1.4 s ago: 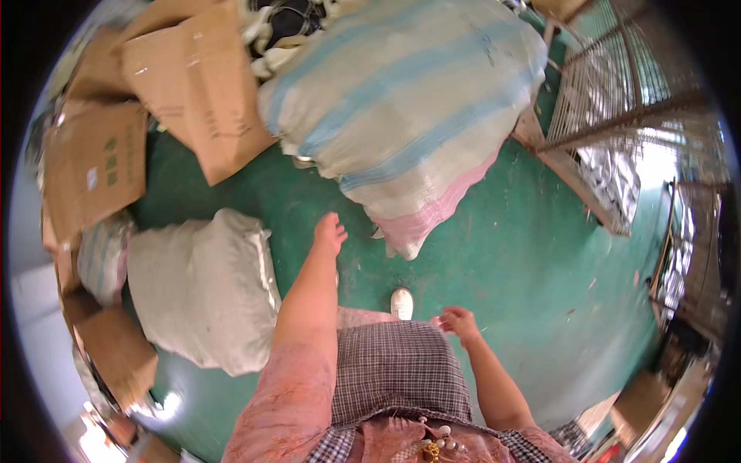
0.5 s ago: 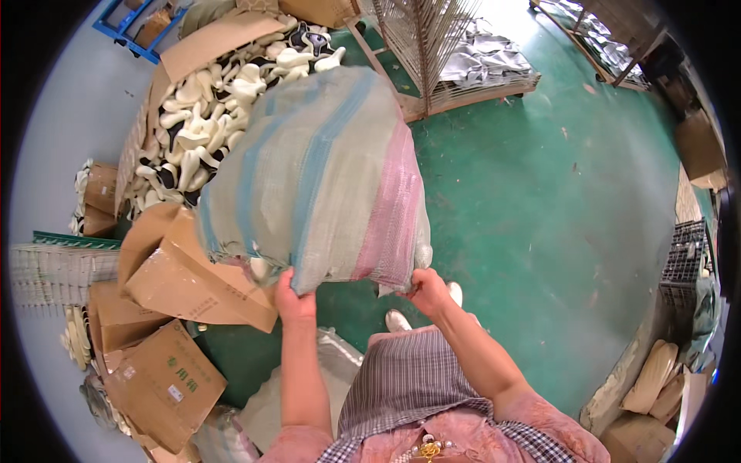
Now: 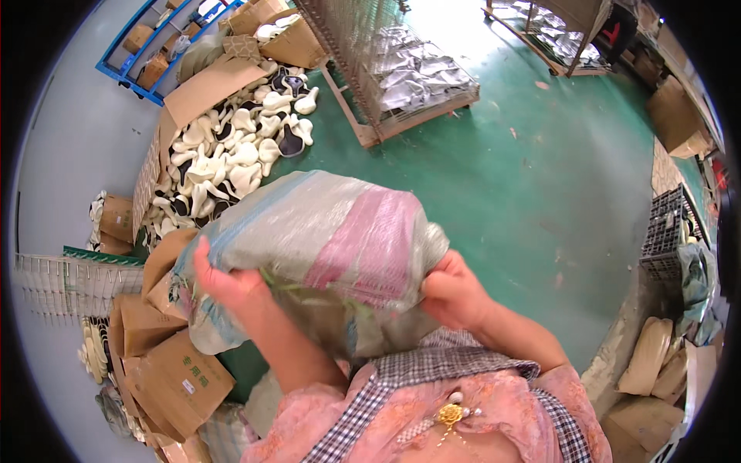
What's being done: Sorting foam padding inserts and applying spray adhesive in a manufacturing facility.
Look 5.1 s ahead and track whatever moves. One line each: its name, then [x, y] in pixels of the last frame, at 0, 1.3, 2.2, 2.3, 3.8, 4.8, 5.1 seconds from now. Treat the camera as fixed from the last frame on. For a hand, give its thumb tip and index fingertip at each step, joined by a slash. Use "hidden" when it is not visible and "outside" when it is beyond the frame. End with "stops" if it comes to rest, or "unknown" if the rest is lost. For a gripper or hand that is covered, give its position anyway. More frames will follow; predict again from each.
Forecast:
striped woven sack: [313, 255] [636, 107] [686, 110] [688, 110] hidden hidden hidden
green plastic twine: [313, 295] [674, 103] hidden hidden hidden hidden hidden
left hand: [202, 240]/[207, 229] [650, 49]/[645, 48] unknown
right hand: [421, 290]/[393, 261] [682, 101]/[682, 102] unknown

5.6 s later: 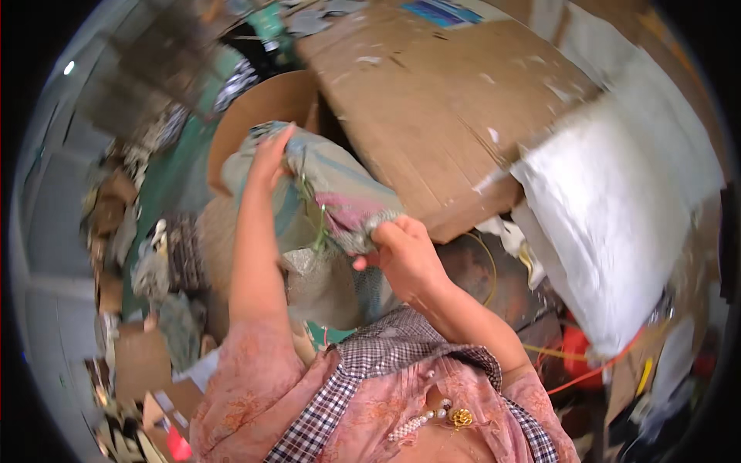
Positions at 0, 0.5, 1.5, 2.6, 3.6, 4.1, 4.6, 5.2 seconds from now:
striped woven sack: [318, 220] [311, 228] [324, 203] [364, 223] [354, 227] [335, 209] [332, 197] [336, 229]
yellow utility knife: [645, 376] [645, 376] [645, 376] [645, 376] [468, 126] [347, 152] [337, 128] [409, 108]
green plastic twine: [317, 226] [330, 194] [316, 266] hidden [383, 218] [357, 200] [358, 197] [369, 259]
left hand: [289, 122]/[298, 135] [297, 260]/[301, 263] [222, 259]/[235, 249] [309, 235]/[307, 237] [339, 161]/[336, 162] [311, 170]/[311, 172] [253, 142]/[259, 143] [240, 215]/[246, 211]
right hand: [372, 232]/[354, 232] [403, 185]/[392, 192] [399, 268]/[419, 267] [662, 356]/[658, 352] [513, 161]/[502, 149] [352, 154]/[357, 156] [341, 131]/[344, 133] [410, 129]/[414, 131]

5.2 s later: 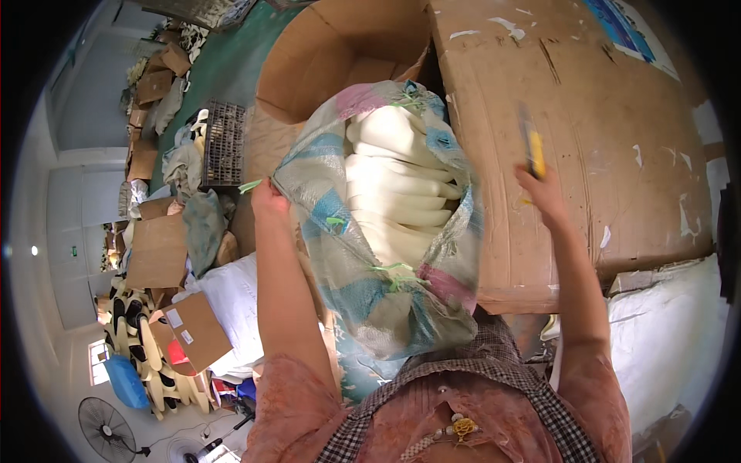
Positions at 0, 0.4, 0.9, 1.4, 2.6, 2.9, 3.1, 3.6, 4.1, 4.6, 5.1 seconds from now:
striped woven sack: [376, 226] [380, 219] [342, 261] [389, 266] [392, 233] [413, 199] [417, 219] [396, 250] [410, 266] [429, 229] [423, 235]
yellow utility knife: [534, 150] [552, 156] [503, 225] [646, 240] [640, 194] [639, 186] [627, 159] [601, 165] [471, 279] [545, 266] [530, 301]
green plastic twine: [396, 274] [416, 299] [405, 342] [424, 332] [434, 262] [507, 238] [487, 253] [371, 304] [364, 305] [419, 297] [480, 296]
left hand: [269, 176]/[276, 170] [215, 210]/[221, 203] [181, 291]/[181, 274] [188, 235]/[192, 221] [327, 262]/[340, 260] [410, 215]/[429, 227] [390, 238]/[408, 249] [275, 304]/[292, 320] [251, 316]/[276, 333] [319, 273]/[328, 302] [388, 310]/[388, 310]
right hand: [518, 171]/[520, 172] [543, 179]/[546, 176] [493, 237]/[489, 220] [632, 249]/[630, 234] [630, 180]/[629, 184] [619, 183]/[619, 187] [606, 167]/[606, 162] [588, 189]/[591, 188] [473, 313]/[460, 300] [536, 297]/[537, 292] [521, 329]/[520, 318]

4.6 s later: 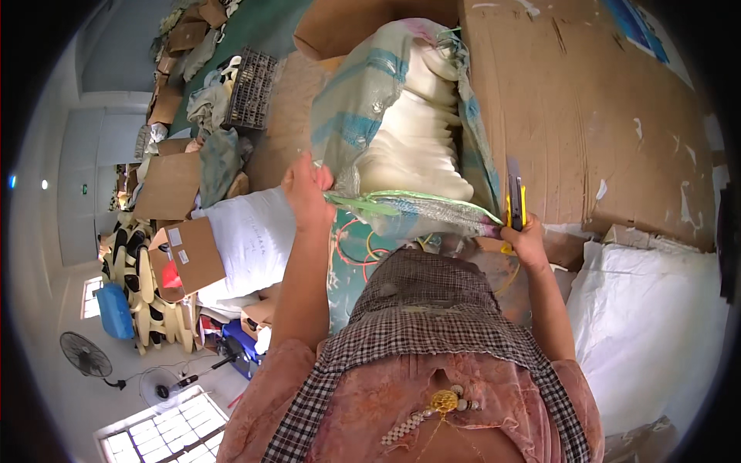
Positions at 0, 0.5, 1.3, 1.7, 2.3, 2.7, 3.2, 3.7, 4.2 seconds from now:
striped woven sack: [399, 133] [401, 151] [368, 130] [403, 106] [405, 161] [381, 161] [348, 167] [327, 178] [306, 186]
yellow utility knife: [515, 204] [499, 234] [481, 115] [605, 124] [582, 143] [426, 136] [366, 239] [396, 211] [307, 161]
green plastic twine: [388, 200] [448, 218] [303, 161] [303, 126] [374, 201] [366, 193] [335, 196] [289, 200] [255, 231]
left hand: [303, 152]/[305, 178] [355, 195]/[356, 200] [218, 193]/[230, 206] [225, 140]/[236, 167] [316, 235]/[315, 243] [340, 236]/[332, 238] [302, 234]/[294, 235] [266, 212]/[257, 212] [257, 201]/[245, 201]
right hand: [504, 232]/[505, 226] [486, 261]/[486, 250] [455, 132]/[457, 130] [580, 132]/[571, 125] [557, 153]/[561, 157] [402, 162]/[411, 165] [343, 236]/[352, 223] [377, 233]/[365, 206] [332, 164]/[313, 152]

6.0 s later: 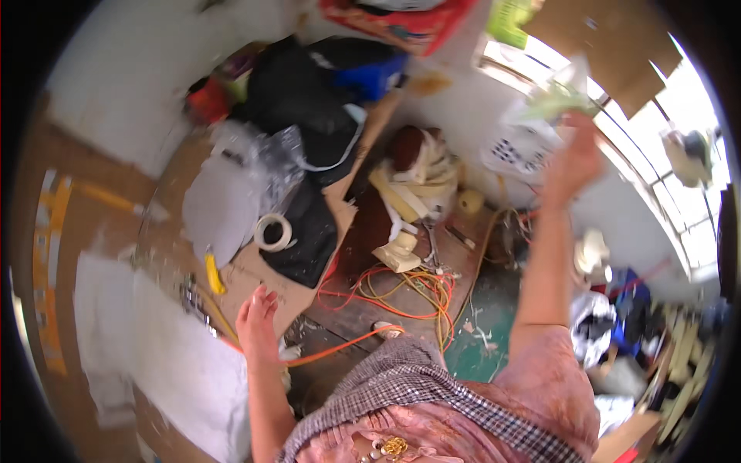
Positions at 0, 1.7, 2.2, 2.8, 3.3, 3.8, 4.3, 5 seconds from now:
left hand: [256, 296]/[264, 289] outside outside outside outside outside outside outside
right hand: [556, 127]/[557, 117] outside outside outside outside outside outside outside

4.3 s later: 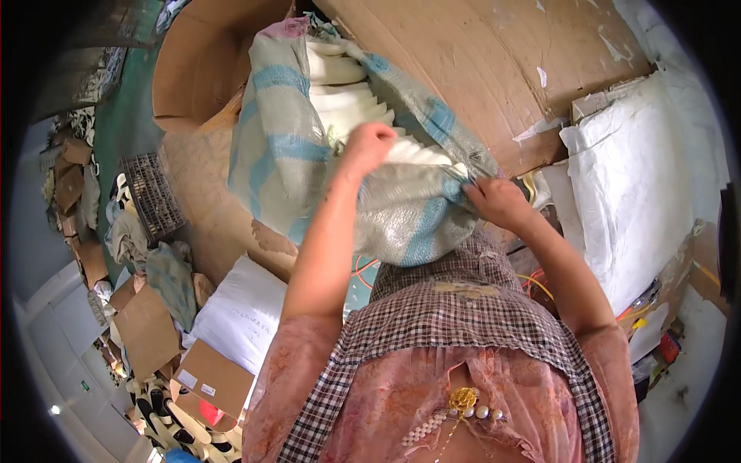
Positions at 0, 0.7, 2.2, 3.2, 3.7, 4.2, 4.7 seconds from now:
striped woven sack: [353, 150] [358, 156] [393, 125] [393, 125] [327, 154] [343, 156] [344, 172]
stack of cream foam pads: [376, 133] [400, 165] [699, 154] [665, 153] stops
left hand: [389, 141]/[393, 136] [364, 152]/[377, 122] [689, 125]/[677, 98] [502, 24]/[490, 18] [266, 232]/[250, 229] [306, 216]/[298, 214] [371, 179]/[347, 185]
right hand: [466, 191]/[479, 189] [452, 205]/[446, 207] unknown

